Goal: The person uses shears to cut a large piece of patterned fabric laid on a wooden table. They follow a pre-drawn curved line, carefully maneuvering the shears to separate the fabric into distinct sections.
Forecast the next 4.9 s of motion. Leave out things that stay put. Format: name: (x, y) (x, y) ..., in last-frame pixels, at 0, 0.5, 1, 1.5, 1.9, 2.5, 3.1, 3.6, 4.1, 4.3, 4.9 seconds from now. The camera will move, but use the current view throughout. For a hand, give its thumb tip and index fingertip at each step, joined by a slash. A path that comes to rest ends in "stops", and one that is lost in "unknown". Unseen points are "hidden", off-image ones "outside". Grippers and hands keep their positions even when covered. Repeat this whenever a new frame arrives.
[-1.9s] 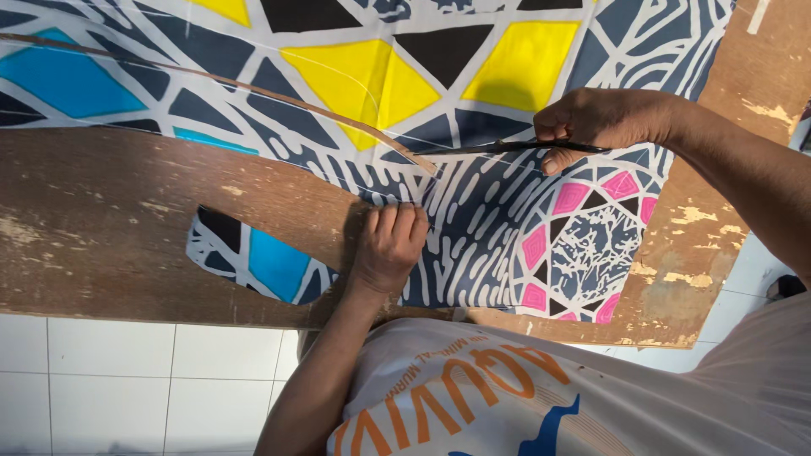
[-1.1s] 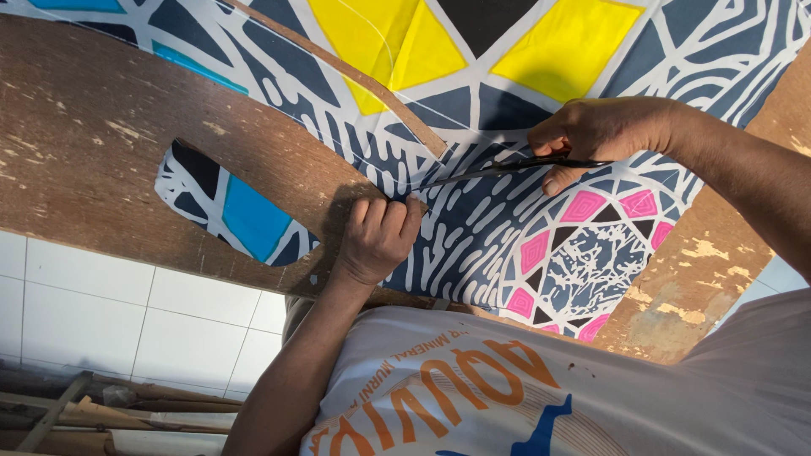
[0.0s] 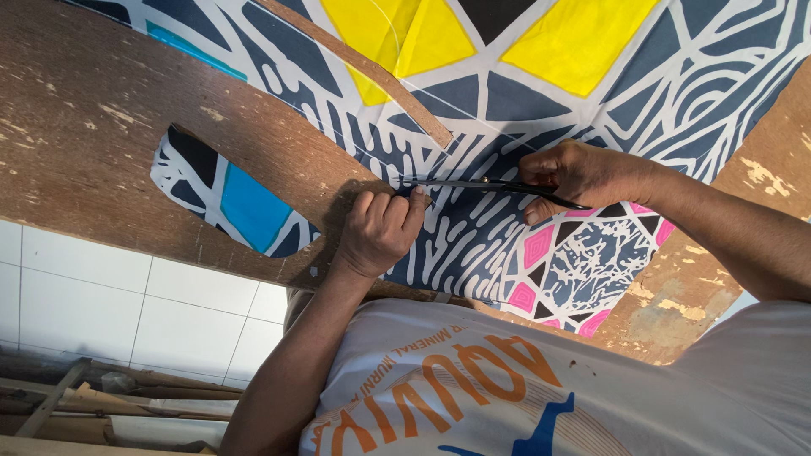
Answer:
black shears: (492, 185) (479, 199) (462, 200) (457, 194) (440, 183) (426, 171) (416, 161) (402, 156) (295, 102) (227, 70) (203, 40)
thin navy and white fabric sliver: hidden (408, 189) (414, 185) (415, 183) (411, 177) (413, 173) (415, 170) (417, 174) (375, 194) stops
left hand: (421, 200)/(416, 195) (420, 199)/(421, 192) (428, 200)/(425, 192) (434, 200)/(432, 191) (437, 204)/(433, 198) (440, 209)/(437, 203) (445, 207)/(437, 207) (448, 209)/(445, 203) (245, 157)/(244, 145) (102, 77)/(90, 52) outside
right hand: (525, 225)/(542, 203) (505, 240)/(526, 223) (488, 241)/(506, 232) (476, 233)/(495, 229) (463, 224)/(484, 222) (445, 213)/(468, 205) (436, 203)/(462, 193) (424, 194)/(448, 191) (298, 132)/(335, 137) (220, 98)/(279, 112) (225, 83)/(285, 87)

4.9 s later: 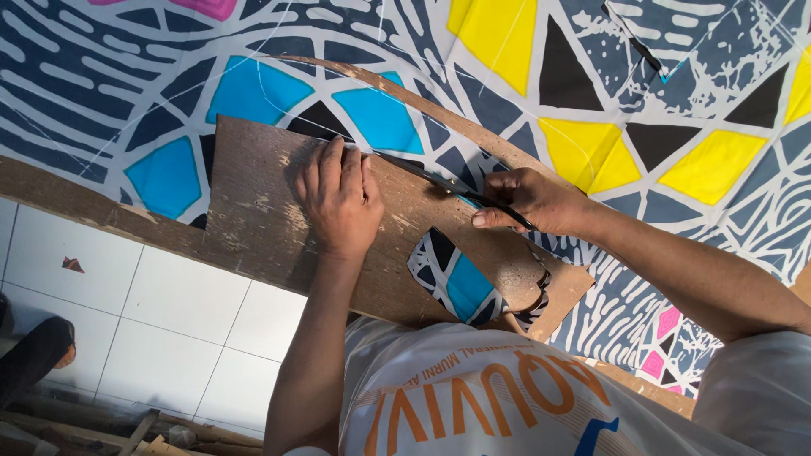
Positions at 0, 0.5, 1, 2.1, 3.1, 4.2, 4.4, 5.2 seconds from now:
black shears: (450, 187) (451, 178) (461, 190) (457, 189) (441, 167) (412, 149) (401, 146) (395, 158)
left hand: (365, 161)/(353, 147) (374, 154)/(362, 142) (376, 154)/(369, 144) (385, 150)/(382, 147) (388, 153)/(388, 147) (399, 173)/(396, 163) (404, 177)/(399, 166) (389, 176)/(380, 166)
right hand: (473, 223)/(499, 220) (480, 215)/(500, 212) (491, 219)/(506, 224) (482, 225)/(503, 224) (466, 206)/(488, 201) (433, 187)/(461, 184) (424, 184)/(454, 181) (405, 194)/(425, 203)

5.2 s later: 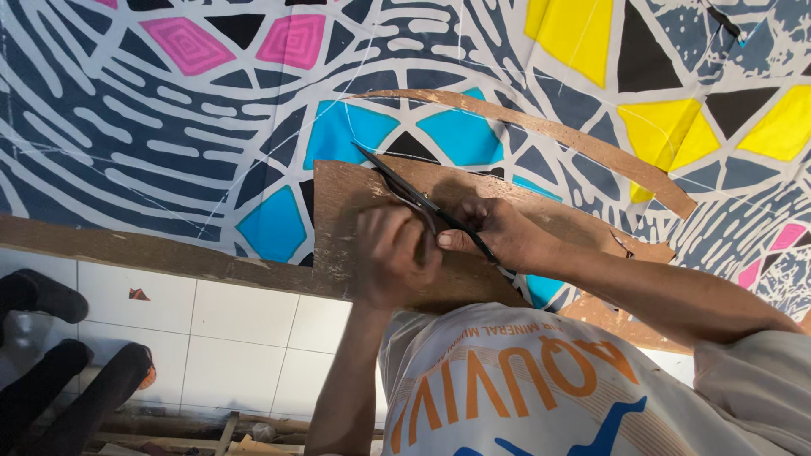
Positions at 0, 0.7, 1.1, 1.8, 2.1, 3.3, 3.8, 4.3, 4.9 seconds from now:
black shears: (428, 204) (373, 197) (363, 196) (348, 180) (354, 180) (542, 304) (591, 294) (557, 316) (558, 324)
curved patterned fabric strip: (520, 152) (520, 152) (520, 152) (520, 152) (520, 152) (676, 190) outside outside outside
left hand: (424, 228)/(415, 220) (322, 152)/(322, 138) (329, 150)/(330, 135) (327, 146)/(330, 129) (331, 147)/(337, 132) (558, 149)/(539, 147) outside outside outside
right hand: (441, 243)/(462, 243) (374, 246)/(387, 219) (358, 248)/(382, 258) (330, 228)/(350, 233) (336, 225)/(354, 237) (530, 339)/(524, 344) (577, 331)/(570, 338) (543, 341)/(535, 350) (544, 350)/(533, 358)

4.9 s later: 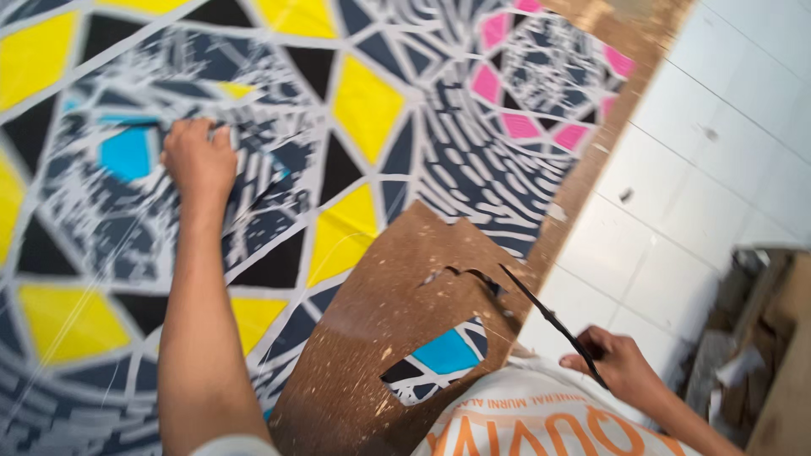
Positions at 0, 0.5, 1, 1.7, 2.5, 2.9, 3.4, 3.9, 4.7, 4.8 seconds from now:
black shears: (551, 317) (574, 314) (648, 261) (633, 102) outside outside outside outside outside outside
curved patterned fabric strip: (177, 108) (217, 121) (217, 121) (217, 121) hidden hidden hidden hidden hidden hidden
thin navy and white fabric sliver: (482, 277) (492, 283) (479, 287) (546, 250) stops
left hand: (225, 133)/(215, 132) (473, 274)/(463, 242) (449, 289)/(438, 276) (542, 183)/(537, 165) (572, 80)/(540, 70) (596, 59)/(562, 51) (599, 49)/(565, 39) (592, 38)/(561, 21) (597, 31)/(567, 13) (594, 29)/(564, 12)
right hand: (563, 362)/(581, 359) (583, 354)/(592, 355) (659, 296)/(652, 299) (671, 131)/(662, 130) outside outside outside outside outside outside

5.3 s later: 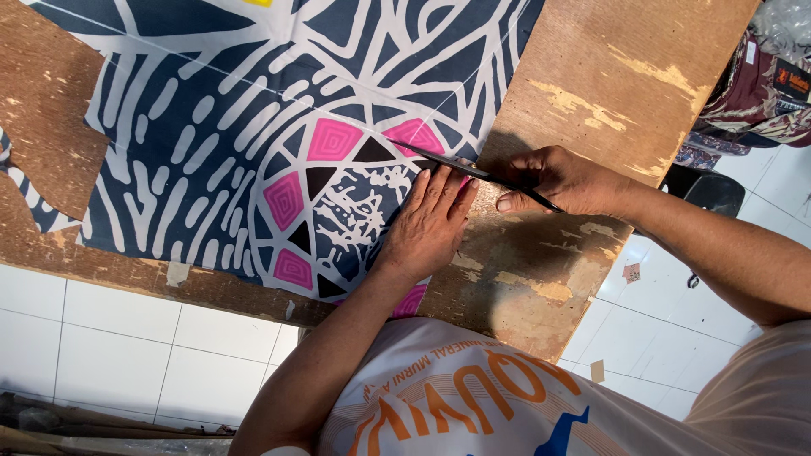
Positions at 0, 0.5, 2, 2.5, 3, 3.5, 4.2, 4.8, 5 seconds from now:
black shears: (473, 171) (413, 145) (241, 21) outside outside (291, 51) (498, 190) (469, 180) (456, 175)
fabric panel with pink ring motif: (284, 195) (284, 195) (284, 195) (284, 195) (284, 195) (289, 164) (249, 93) (278, 109) (300, 110)
thin navy and white fabric sliver: (25, 193) (25, 193) (25, 193) (25, 193) (25, 193) (25, 193) outside hidden hidden
left hand: (467, 223)/(474, 177) (472, 222)/(476, 179) (486, 204)/(492, 158) (487, 191)/(492, 152) (492, 188)/(496, 149) (474, 196)/(478, 160) (97, 96)/(81, 115) (88, 79)/(70, 67) (73, 67)/(67, 68)
right hand: (501, 209)/(499, 191) (439, 181)/(462, 173) (240, 42)/(285, 55) (170, 10)/(229, 25) (163, 7)/(218, 21) (327, 97)/(354, 92) (498, 224)/(505, 224) (467, 212)/(474, 216) (454, 211)/(460, 215)

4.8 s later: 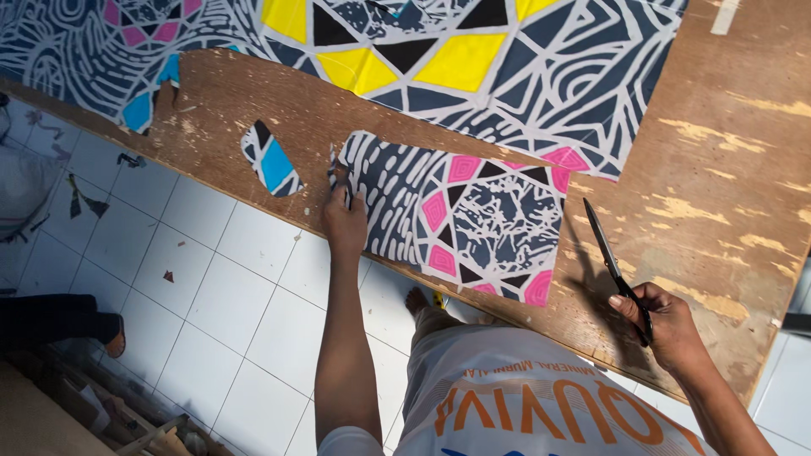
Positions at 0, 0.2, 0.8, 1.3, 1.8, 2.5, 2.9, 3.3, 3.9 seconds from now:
black shears: (615, 271) (600, 265) (523, 254) (498, 239) (525, 242) (553, 263) (555, 258) (567, 260) (558, 258)
fabric panel with pink ring motif: (450, 218) (465, 218) (416, 190) (370, 179) (416, 144) (425, 120) (444, 149) (447, 163) (565, 228)
small blue and black fabric scrap: (270, 160) (270, 160) (270, 160) (270, 160) (270, 160) (270, 160) (270, 160) (270, 160) (489, 166)
left hand: (360, 193)/(353, 189) (356, 187)/(351, 190) (304, 148)/(306, 153) (253, 128)/(258, 130) (351, 113)/(358, 96) (363, 92)/(370, 93) (437, 169)/(438, 161) (444, 201)/(450, 164) (509, 221)/(527, 191)
right hand: (616, 300)/(625, 309) (601, 298)/(608, 306) (517, 286)/(527, 294) (491, 276)/(508, 280) (505, 268)/(515, 283) (527, 286)/(533, 302) (532, 283)/(541, 298) (542, 283)/(551, 298) (535, 284)/(545, 299)

